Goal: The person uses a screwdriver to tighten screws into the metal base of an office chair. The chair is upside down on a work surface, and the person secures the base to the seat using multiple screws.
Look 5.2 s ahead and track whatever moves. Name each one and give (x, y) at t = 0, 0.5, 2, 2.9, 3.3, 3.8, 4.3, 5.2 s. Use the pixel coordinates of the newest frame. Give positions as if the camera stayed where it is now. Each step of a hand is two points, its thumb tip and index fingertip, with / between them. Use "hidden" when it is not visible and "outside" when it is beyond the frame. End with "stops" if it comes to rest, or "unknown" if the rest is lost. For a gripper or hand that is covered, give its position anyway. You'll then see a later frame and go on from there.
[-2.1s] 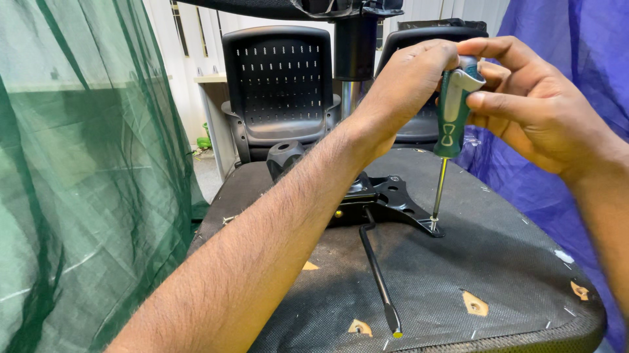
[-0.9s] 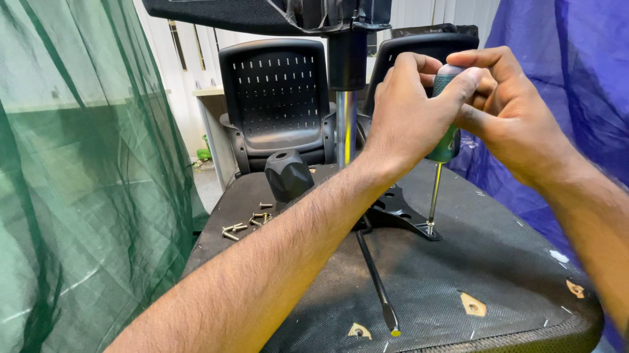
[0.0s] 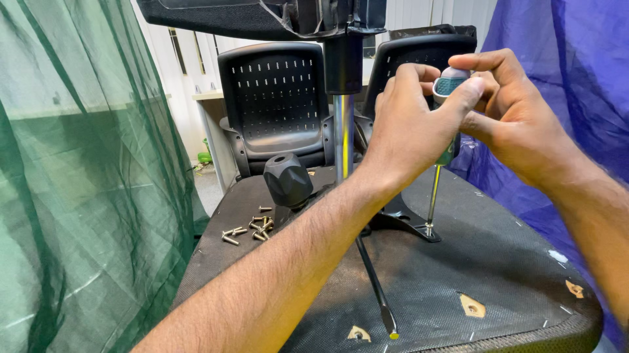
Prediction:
left hand: (471, 88)/(431, 77) (454, 79)/(461, 76) (476, 78)/(439, 69) (477, 73)/(441, 72) (458, 73)/(457, 73) (478, 81)/(443, 74) (453, 76)/(459, 76) (467, 78)/(448, 76)
right hand: (448, 117)/(454, 65) (450, 124)/(448, 72) (446, 118)/(453, 67) (437, 121)/(449, 69) (455, 117)/(444, 69) (444, 120)/(452, 73) (464, 112)/(456, 70) (459, 119)/(459, 70)

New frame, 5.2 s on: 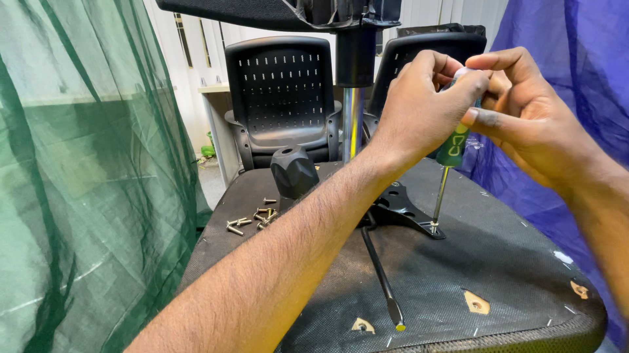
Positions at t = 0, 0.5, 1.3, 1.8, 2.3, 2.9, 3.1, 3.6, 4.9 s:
left hand: (480, 74)/(460, 73) (460, 64)/(458, 65) (464, 70)/(480, 70) (491, 75)/(457, 74) (471, 70)/(481, 66) (484, 75)/(467, 73) (472, 76)/(481, 75) (502, 79)/(459, 76) (473, 77)/(482, 80)
right hand: (470, 117)/(472, 67) (466, 117)/(470, 68) (480, 112)/(462, 67) (449, 120)/(460, 71) (484, 110)/(469, 74) (467, 114)/(467, 69) (482, 112)/(468, 74) (459, 116)/(478, 71) (481, 120)/(470, 77)

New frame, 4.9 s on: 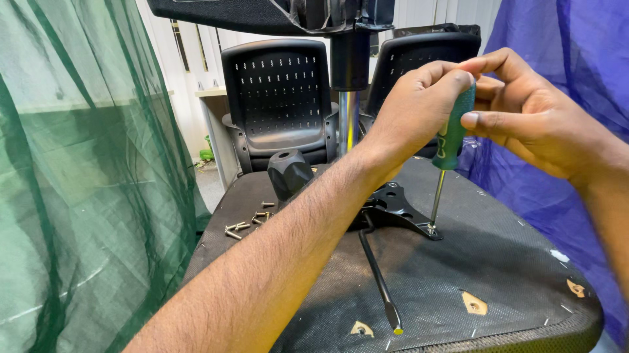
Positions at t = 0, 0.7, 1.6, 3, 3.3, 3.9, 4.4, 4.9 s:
left hand: (462, 76)/(472, 79) (482, 82)/(448, 75) (476, 77)/(436, 73) (471, 83)/(445, 83) (461, 82)/(468, 80) (479, 84)/(455, 84) (461, 77)/(466, 74) (478, 86)/(448, 81)
right hand: (472, 119)/(460, 76) (451, 124)/(465, 71) (448, 128)/(462, 70) (447, 127)/(457, 75) (475, 119)/(457, 75) (456, 123)/(466, 75) (476, 119)/(467, 78) (456, 127)/(465, 78)

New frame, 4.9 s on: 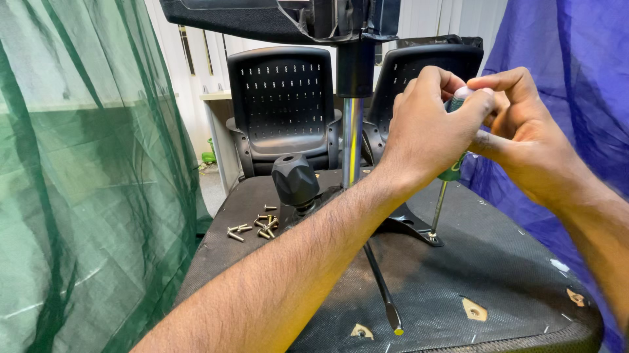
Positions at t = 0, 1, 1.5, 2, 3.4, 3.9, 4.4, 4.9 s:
left hand: (486, 98)/(456, 92) (487, 99)/(456, 89) (464, 93)/(471, 87) (496, 100)/(453, 91) (481, 93)/(479, 84) (508, 101)/(460, 88) (476, 98)/(474, 94) (512, 103)/(465, 95)
right hand: (462, 137)/(473, 90) (458, 139)/(470, 87) (486, 125)/(468, 87) (456, 135)/(469, 93) (489, 130)/(476, 88) (473, 130)/(483, 89) (489, 130)/(483, 87) (474, 130)/(489, 92)

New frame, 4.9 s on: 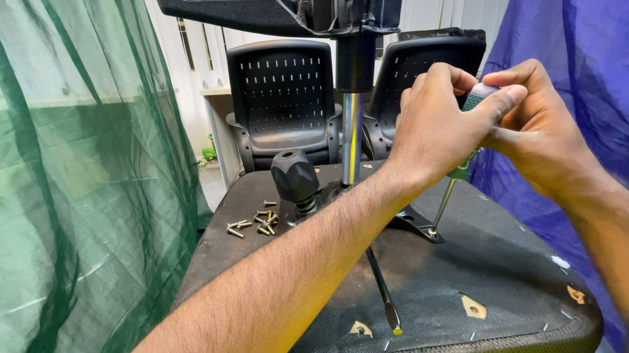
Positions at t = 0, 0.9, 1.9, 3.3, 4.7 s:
left hand: (514, 97)/(465, 89) (507, 95)/(471, 85) (498, 93)/(473, 77) (509, 98)/(470, 94) (479, 90)/(484, 94)
right hand: (475, 125)/(490, 86) (486, 127)/(487, 87) (489, 125)/(490, 86) (471, 130)/(488, 86) (490, 129)/(478, 87)

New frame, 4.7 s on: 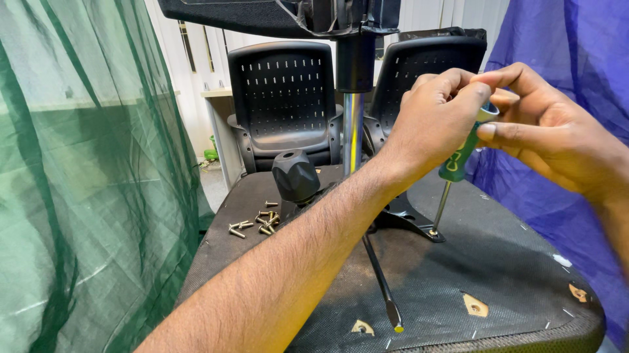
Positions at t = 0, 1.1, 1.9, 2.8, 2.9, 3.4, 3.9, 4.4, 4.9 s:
left hand: (477, 89)/(483, 92) (473, 85)/(484, 84) (478, 95)/(481, 91) (487, 94)/(464, 90) (478, 91)/(476, 92) (496, 97)/(456, 89) (481, 90)/(479, 93) (493, 95)/(468, 87) (500, 98)/(463, 93)
right hand: (489, 128)/(477, 86) (477, 136)/(473, 93) (478, 138)/(471, 89) (464, 136)/(469, 91) (476, 137)/(469, 90) (464, 134)/(475, 90) (477, 134)/(465, 87) (471, 137)/(469, 92) (456, 139)/(482, 88)

